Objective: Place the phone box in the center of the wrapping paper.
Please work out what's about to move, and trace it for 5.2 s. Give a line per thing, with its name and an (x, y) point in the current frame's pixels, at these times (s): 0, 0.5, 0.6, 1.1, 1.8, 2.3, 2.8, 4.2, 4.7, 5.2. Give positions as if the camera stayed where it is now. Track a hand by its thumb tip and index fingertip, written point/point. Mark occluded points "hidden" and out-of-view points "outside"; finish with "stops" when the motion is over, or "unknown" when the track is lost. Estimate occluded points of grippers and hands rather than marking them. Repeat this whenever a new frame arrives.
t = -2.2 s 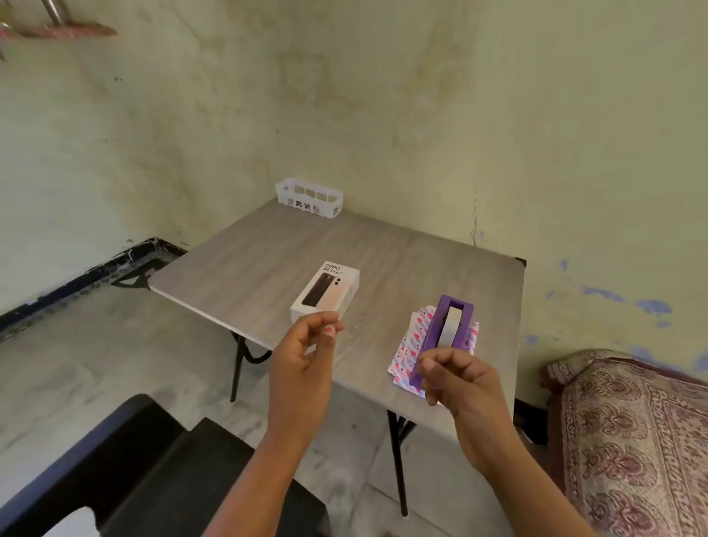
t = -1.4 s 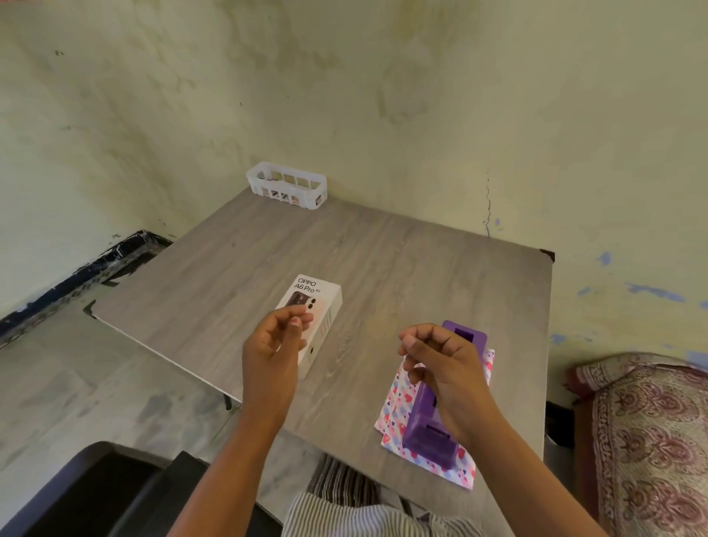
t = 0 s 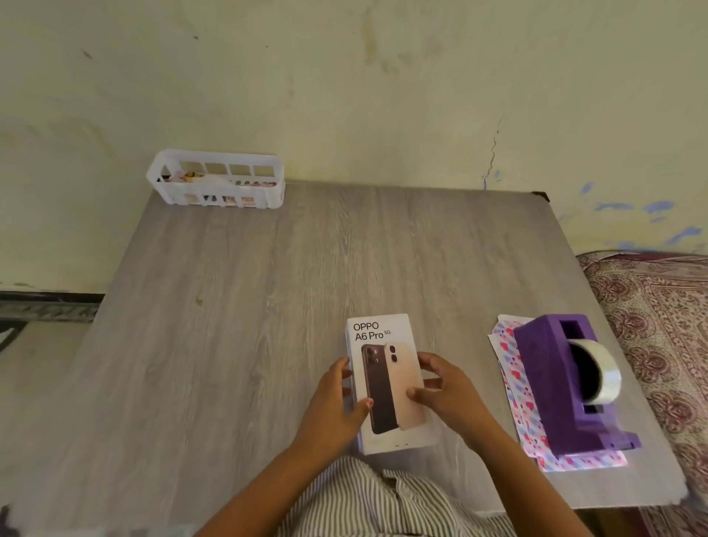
white OPPO phone box: (388, 382) (360, 374) (336, 368) (218, 372) (190, 373) stops
heart-patterned wrapping paper: (523, 396) (523, 396) (523, 396) (523, 396) (523, 396) (523, 396) (517, 389) (436, 347) (420, 335) (413, 335)
purple tape dispenser: (570, 384) (570, 384) (570, 384) (570, 384) (570, 384) (570, 384) (568, 382) (553, 353) stops
left hand: (376, 394)/(351, 353) (343, 383)/(329, 343) (317, 375)/(307, 342) (184, 375)/(179, 342) (249, 354)/(229, 313) (501, 442)/(519, 391) (497, 459)/(531, 416) (398, 419)/(409, 373) (391, 422)/(391, 374) (398, 375)/(370, 326)
right hand: (403, 385)/(408, 356) (376, 374)/(375, 349) (352, 371)/(350, 342) (227, 393)/(237, 345) (304, 383)/(306, 355) (515, 395)/(522, 364) (574, 432)/(628, 412) (545, 398)/(617, 370) (434, 393)/(430, 349) (431, 347)/(436, 369)

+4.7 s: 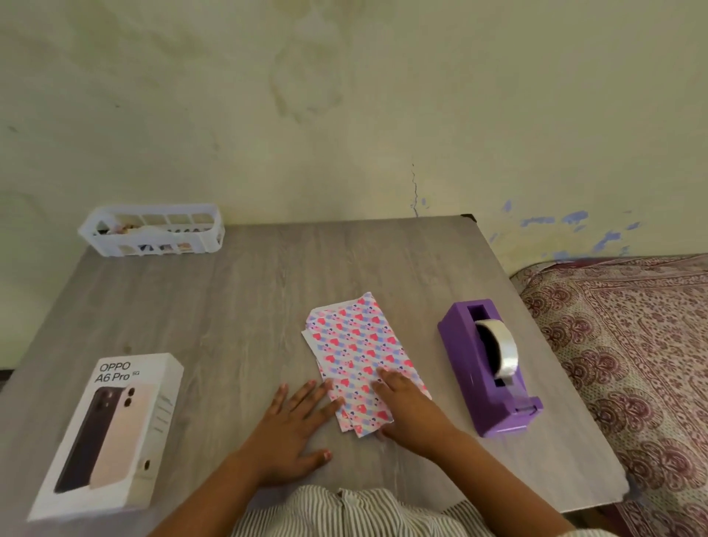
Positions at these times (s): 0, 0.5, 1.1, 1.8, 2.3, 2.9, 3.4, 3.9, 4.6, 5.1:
heart-patterned wrapping paper: (361, 360) (346, 359) (333, 358) (309, 348) (311, 349) (308, 352) (318, 301) (324, 307) (298, 353) (291, 350)
left hand: (332, 456)/(334, 405) (327, 402)/(306, 357) (262, 419)/(244, 373) (277, 389)/(245, 339) (279, 387)/(249, 341) (276, 397)/(246, 347) (306, 316)/(252, 261) (272, 359)/(271, 360) (310, 453)/(315, 394) (221, 397)/(189, 354)
right hand: (374, 418)/(369, 373) (364, 369)/(369, 391) (411, 393)/(419, 384) (379, 358)/(400, 335) (404, 342)/(411, 334) (400, 347)/(404, 354) (396, 351)/(398, 354) (390, 375)/(375, 366) (392, 349)/(367, 346) (357, 405)/(362, 363)

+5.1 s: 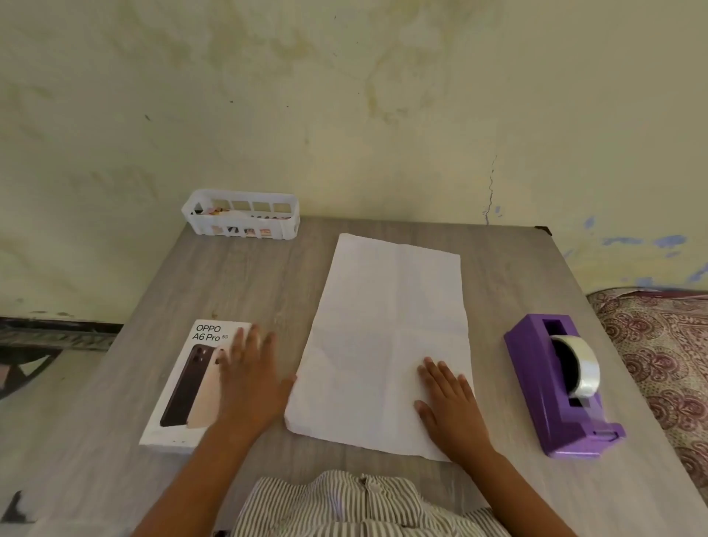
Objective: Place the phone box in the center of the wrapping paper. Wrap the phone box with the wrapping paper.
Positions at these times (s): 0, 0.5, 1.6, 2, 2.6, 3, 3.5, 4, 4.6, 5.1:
white OPPO phone box: (197, 383) (216, 373) (386, 356) (392, 353) (392, 353) (392, 352) (393, 352) hidden hidden hidden
heart-patterned wrapping paper: (387, 341) (387, 341) (387, 341) (387, 341) (381, 291) (375, 295) (373, 286) (389, 353) (393, 389) (389, 384)
left hand: (296, 369)/(271, 326) (251, 383)/(192, 325) (377, 386)/(401, 324) (385, 383)/(405, 323) (392, 387)/(402, 331) (394, 387)/(402, 330) (399, 384)/(403, 329) (400, 401)/(403, 377) (414, 395)/(420, 349) (399, 386)/(413, 348)
right hand: (419, 399)/(425, 360) (420, 395)/(428, 364) (439, 406)/(447, 365) (438, 405)/(449, 364) (424, 312)/(439, 291) (416, 278)/(430, 269) (441, 309)/(438, 297) (459, 351)/(452, 351) (461, 376)/(456, 365) (443, 416)/(472, 382)

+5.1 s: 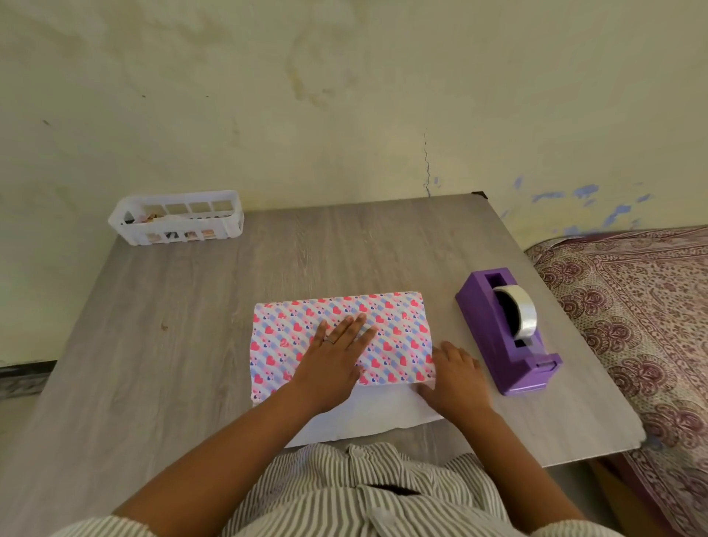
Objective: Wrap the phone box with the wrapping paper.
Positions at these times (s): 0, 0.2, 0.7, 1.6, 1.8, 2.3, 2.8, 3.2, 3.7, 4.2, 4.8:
white OPPO phone box: hidden hidden hidden hidden hidden (369, 324) (366, 313) (366, 318) (365, 328) (364, 335) (353, 338)
left hand: (364, 360)/(372, 321) (360, 354)/(371, 317) (360, 343)/(370, 306) (368, 330)/(365, 290) (383, 346)/(371, 304) (332, 327)/(353, 289) (345, 308)/(355, 272) (334, 318)/(350, 282) (334, 346)/(349, 305) (329, 348)/(349, 310) (311, 336)/(342, 309)
right hand: (410, 380)/(432, 344) (403, 372)/(424, 348) (389, 400)/(399, 374) (387, 402)/(395, 365) (388, 402)/(394, 363) (389, 403)/(387, 370) (389, 404)/(387, 370) (386, 413)/(384, 373) (386, 427)/(383, 385) (388, 432)/(381, 402) (387, 402)/(392, 358)

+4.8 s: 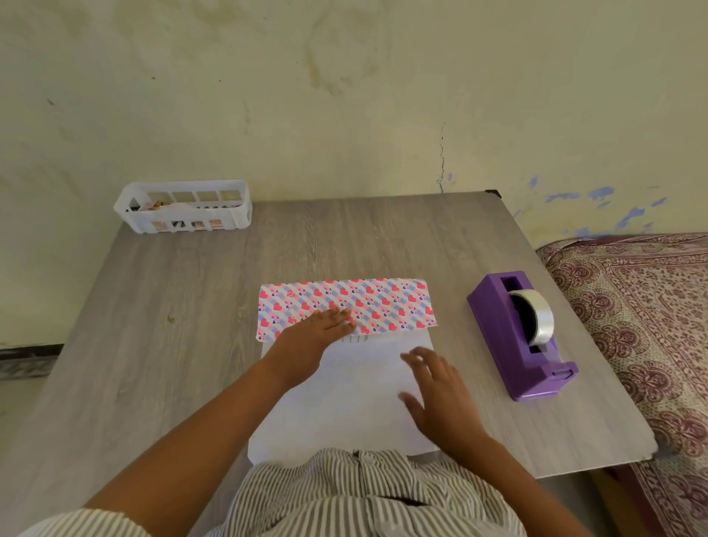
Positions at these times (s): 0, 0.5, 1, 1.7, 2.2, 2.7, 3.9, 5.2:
purple tape dispenser: (520, 333) (520, 333) (520, 333) (520, 333) (486, 316) (455, 295) stops
left hand: (322, 335)/(354, 308) (317, 378)/(339, 333) (354, 328)/(368, 295) (347, 329)/(365, 294) (334, 344)/(355, 305) stops
right hand: (398, 404)/(403, 360) (376, 366)/(376, 318) (379, 383)/(377, 319) (512, 362)/(585, 353) (477, 348)/(516, 345) (480, 308)/(473, 318) (464, 306)/(473, 303) (469, 349)/(465, 353)

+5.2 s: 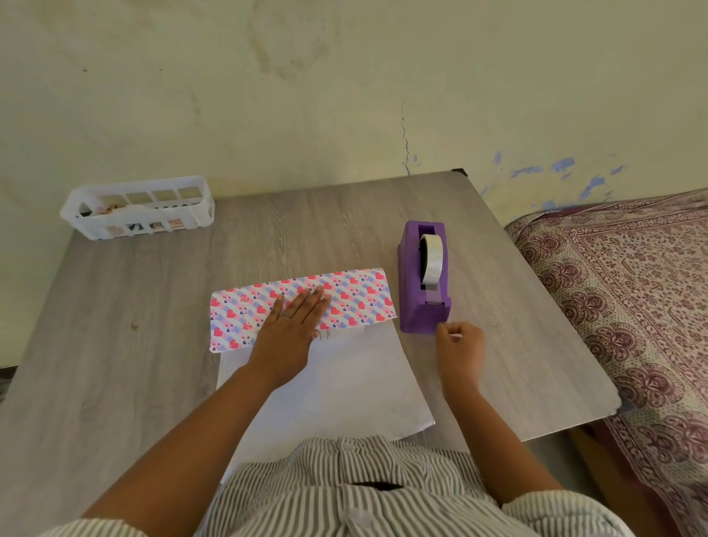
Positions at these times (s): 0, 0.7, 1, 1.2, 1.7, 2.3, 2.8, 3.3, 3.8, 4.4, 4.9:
heart-patterned wrapping paper: (317, 357) (311, 354) (312, 349) (311, 347) (311, 348) (311, 349) (313, 347) (316, 354) (306, 346) stops
left hand: (310, 334)/(322, 295) (316, 323)/(323, 286) (312, 325)/(324, 289) (313, 325)/(326, 289) (314, 325)/(325, 290) (310, 327)/(324, 289) (318, 345)/(325, 292) (323, 323)/(324, 293) (326, 324)/(325, 293) (326, 328)/(324, 300) (325, 332)/(322, 300)
right hand: (441, 328)/(437, 333) (325, 342)/(336, 344) (321, 333)/(328, 337) (323, 327)/(328, 331) (323, 324)/(335, 323) (322, 325)/(336, 323) (325, 332)/(338, 332) (425, 298)/(438, 298) (432, 289)/(438, 293) (431, 312)/(435, 314) (434, 314)/(433, 321)

